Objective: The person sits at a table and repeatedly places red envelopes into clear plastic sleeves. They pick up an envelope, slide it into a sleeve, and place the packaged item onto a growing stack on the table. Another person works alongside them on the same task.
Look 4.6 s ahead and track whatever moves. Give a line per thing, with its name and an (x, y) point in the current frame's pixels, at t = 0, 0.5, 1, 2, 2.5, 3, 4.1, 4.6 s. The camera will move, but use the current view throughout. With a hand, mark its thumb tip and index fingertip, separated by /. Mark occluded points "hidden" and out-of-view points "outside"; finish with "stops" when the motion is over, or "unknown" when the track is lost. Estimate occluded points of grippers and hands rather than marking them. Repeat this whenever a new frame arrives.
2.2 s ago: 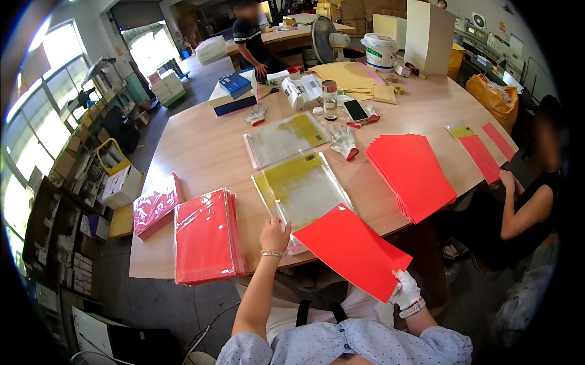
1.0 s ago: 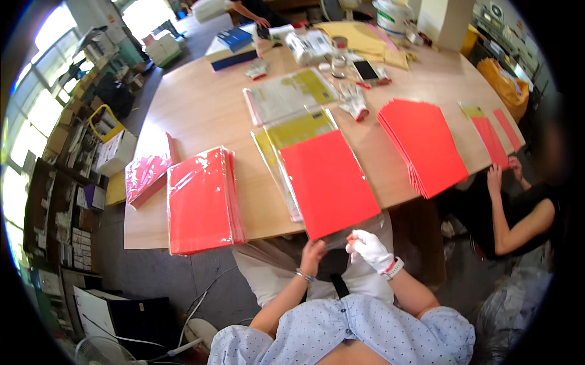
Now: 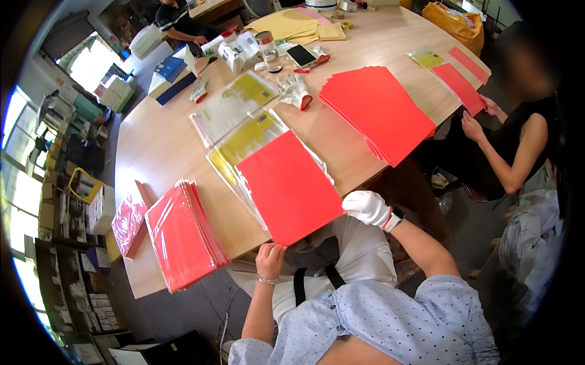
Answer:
red envelope: (290, 187) (289, 190) (178, 229) (179, 235) stops
clear plastic sleeve: (288, 183) (289, 190) (178, 229) (179, 235) stops
red envelope: (385, 113) (385, 113) (385, 113) (384, 143) (347, 225) (336, 204) (295, 173) (294, 182)
clear plastic sleeve: hidden hidden (270, 162) (267, 159) (268, 164) (258, 161) (290, 171) (291, 179)
left hand: (287, 247)/(280, 247) (276, 236)/(271, 232) (167, 275)/(162, 268) (278, 197)/(274, 191) (265, 193)/(263, 192) (261, 195)/(263, 193) (298, 238)/(306, 232) (284, 249)/(286, 245)
right hand: (349, 210)/(347, 206) (344, 206)/(342, 199) (209, 254)/(206, 250) (414, 195)/(416, 191) (402, 213)/(391, 203) (384, 223)/(380, 218) (307, 238)/(307, 234) (409, 221)/(411, 218)

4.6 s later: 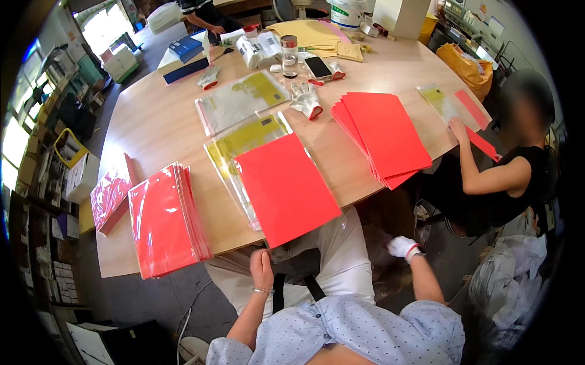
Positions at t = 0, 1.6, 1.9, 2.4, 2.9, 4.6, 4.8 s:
red envelope: (287, 189) (161, 222) stops
clear plastic sleeve: (285, 185) (161, 222) stops
red envelope: (388, 133) (388, 133) (391, 131) (389, 159) (328, 232) (308, 219) (290, 183)
clear plastic sleeve: hidden (266, 165) (266, 165) (266, 165) (259, 167) (274, 173) (281, 172)
left hand: (268, 254)/(270, 250) (132, 274)/(122, 271) (184, 250)/(184, 242) (269, 196)/(266, 192) (257, 193)/(256, 189) (311, 231)/(309, 225) (318, 237)/(319, 235)
right hand: (390, 245)/(392, 243) (242, 234)/(235, 221) (386, 176)/(389, 163) (424, 205)/(421, 209) (382, 235)/(374, 224) (346, 244)/(343, 242) (332, 217)/(325, 219)

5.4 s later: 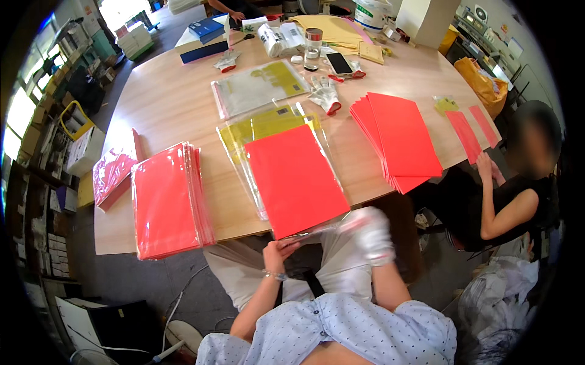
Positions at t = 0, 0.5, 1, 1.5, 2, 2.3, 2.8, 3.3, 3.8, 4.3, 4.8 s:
red envelope: (296, 181) (294, 181) (295, 186) (158, 196) (167, 200) stops
clear plastic sleeve: (294, 177) (294, 176) (294, 183) (158, 196) (167, 200) stops
red envelope: (405, 135) (405, 135) (405, 135) (405, 135) (405, 135) (407, 134) (404, 169) (351, 239) (348, 233) (348, 209) (345, 225)
clear plastic sleeve: hidden hidden hidden (284, 158) (284, 158) (284, 158) (284, 157) (282, 152) (283, 151) (275, 148) (285, 152)
left hand: (275, 240)/(289, 240) (277, 246)/(272, 241) (273, 233)/(273, 235) (135, 245)/(133, 236) (239, 232)/(233, 219) (308, 196)/(298, 180) (292, 193)/(292, 186) (294, 187)/(291, 188) (294, 176)/(292, 179) (280, 180)/(277, 178) (316, 206)/(314, 199)
right hand: (358, 232)/(356, 228) (349, 222)/(350, 215) (345, 212)/(348, 208) (198, 236)/(194, 228) (385, 177)/(390, 164) (406, 171)/(408, 169) (426, 204)/(420, 208) (402, 245)/(396, 233) (399, 238)/(392, 227) (392, 235)/(390, 233) (389, 256)/(384, 254)

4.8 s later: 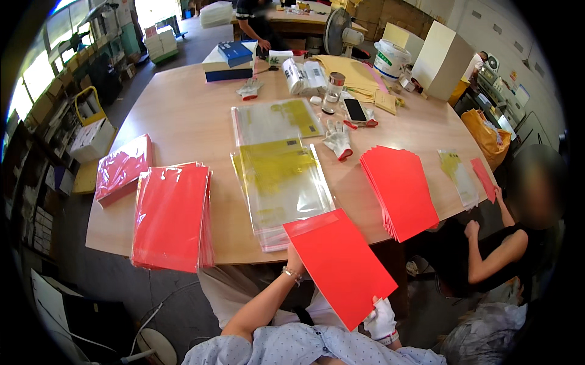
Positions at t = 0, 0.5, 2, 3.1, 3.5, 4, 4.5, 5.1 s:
red envelope: (340, 265) (322, 274) (323, 279) (309, 218) (307, 217) (308, 210) (300, 216) (300, 219)
clear plastic sleeve: (292, 190) (286, 205) (296, 219) (306, 209) (305, 209) (307, 207) (300, 215) (299, 217)
thin adhesive backing strip: hidden hidden hidden hidden hidden hidden (317, 271) (443, 248)
left hand: (313, 245)/(312, 237) (290, 265)/(293, 260) (323, 271)/(323, 266) (314, 273)/(314, 267) (311, 272)/(313, 269) (277, 266)/(288, 264) (263, 265)/(276, 265) (262, 271)/(269, 272)
right hand: (378, 296)/(374, 294) (358, 307)/(352, 303) (343, 322)/(344, 320) (329, 263)/(323, 262) (316, 266)/(319, 263) (300, 267)/(303, 264) (354, 260)/(359, 257) (402, 265)/(401, 265)

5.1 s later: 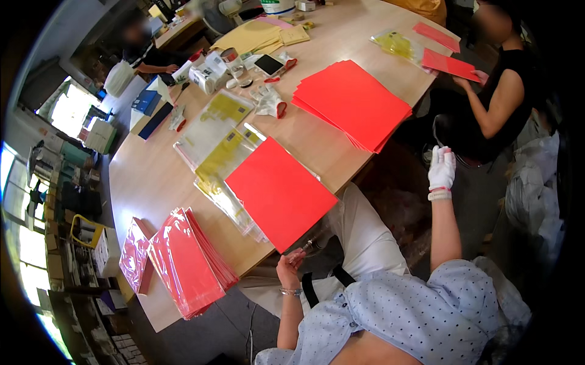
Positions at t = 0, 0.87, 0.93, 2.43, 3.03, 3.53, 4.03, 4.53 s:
red envelope: (281, 193) (283, 194) (279, 199) (189, 258) (182, 263) stops
clear plastic sleeve: (280, 192) (283, 194) (279, 199) (189, 258) (182, 263) stops
red envelope: (356, 104) (356, 104) (356, 104) (356, 104) (356, 98) (364, 134) (330, 217) (326, 201)
left hand: (283, 256)/(291, 253) (271, 246)/(268, 247) (275, 244)/(268, 241) (173, 265)/(163, 257) (191, 248)/(188, 240) (277, 216)/(270, 205) (262, 207)/(260, 201) (256, 209)/(253, 209)
right hand: (406, 170)/(405, 171) (338, 200)/(339, 191) (336, 206)/(334, 197) (190, 225)/(192, 219) (377, 138)/(378, 132) (413, 151)/(409, 154) (380, 205)/(371, 201) (382, 208)/(377, 204)

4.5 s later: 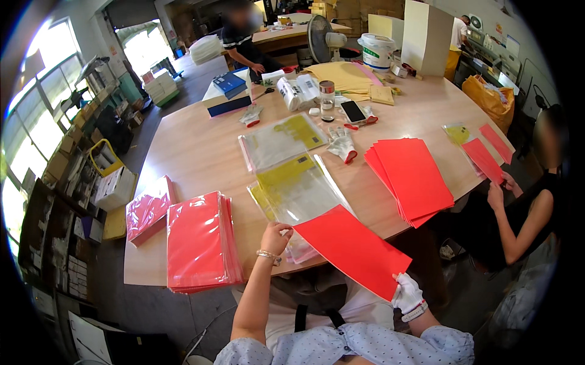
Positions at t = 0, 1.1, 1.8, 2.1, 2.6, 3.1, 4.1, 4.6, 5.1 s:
red envelope: (353, 250) (330, 222) (322, 225) (324, 224) (322, 228) (260, 231) (199, 243) stops
clear plastic sleeve: (301, 199) (328, 217) (321, 222) (323, 222) (321, 225) (260, 231) (199, 243) stops
red envelope: hidden hidden hidden hidden hidden (415, 177) (417, 172) (413, 201) (359, 270)
clear plastic sleeve: hidden hidden hidden hidden hidden (325, 202) (325, 202) (316, 205) (310, 205)
left hand: (292, 230)/(289, 229) (345, 275)/(344, 270) (299, 280)/(311, 281) (299, 281)/(293, 273) (296, 273)/(295, 279) (227, 278)/(226, 275) (294, 244)/(293, 231) (300, 237)/(298, 236) (298, 232)/(297, 227)
right hand: (397, 274)/(394, 270) (362, 260)/(358, 262) (422, 241)/(421, 241) (402, 269)/(404, 258) (371, 247)/(376, 246) (309, 268)/(302, 258) (413, 203)/(416, 202) (441, 225)/(435, 230) (404, 281)/(398, 276)

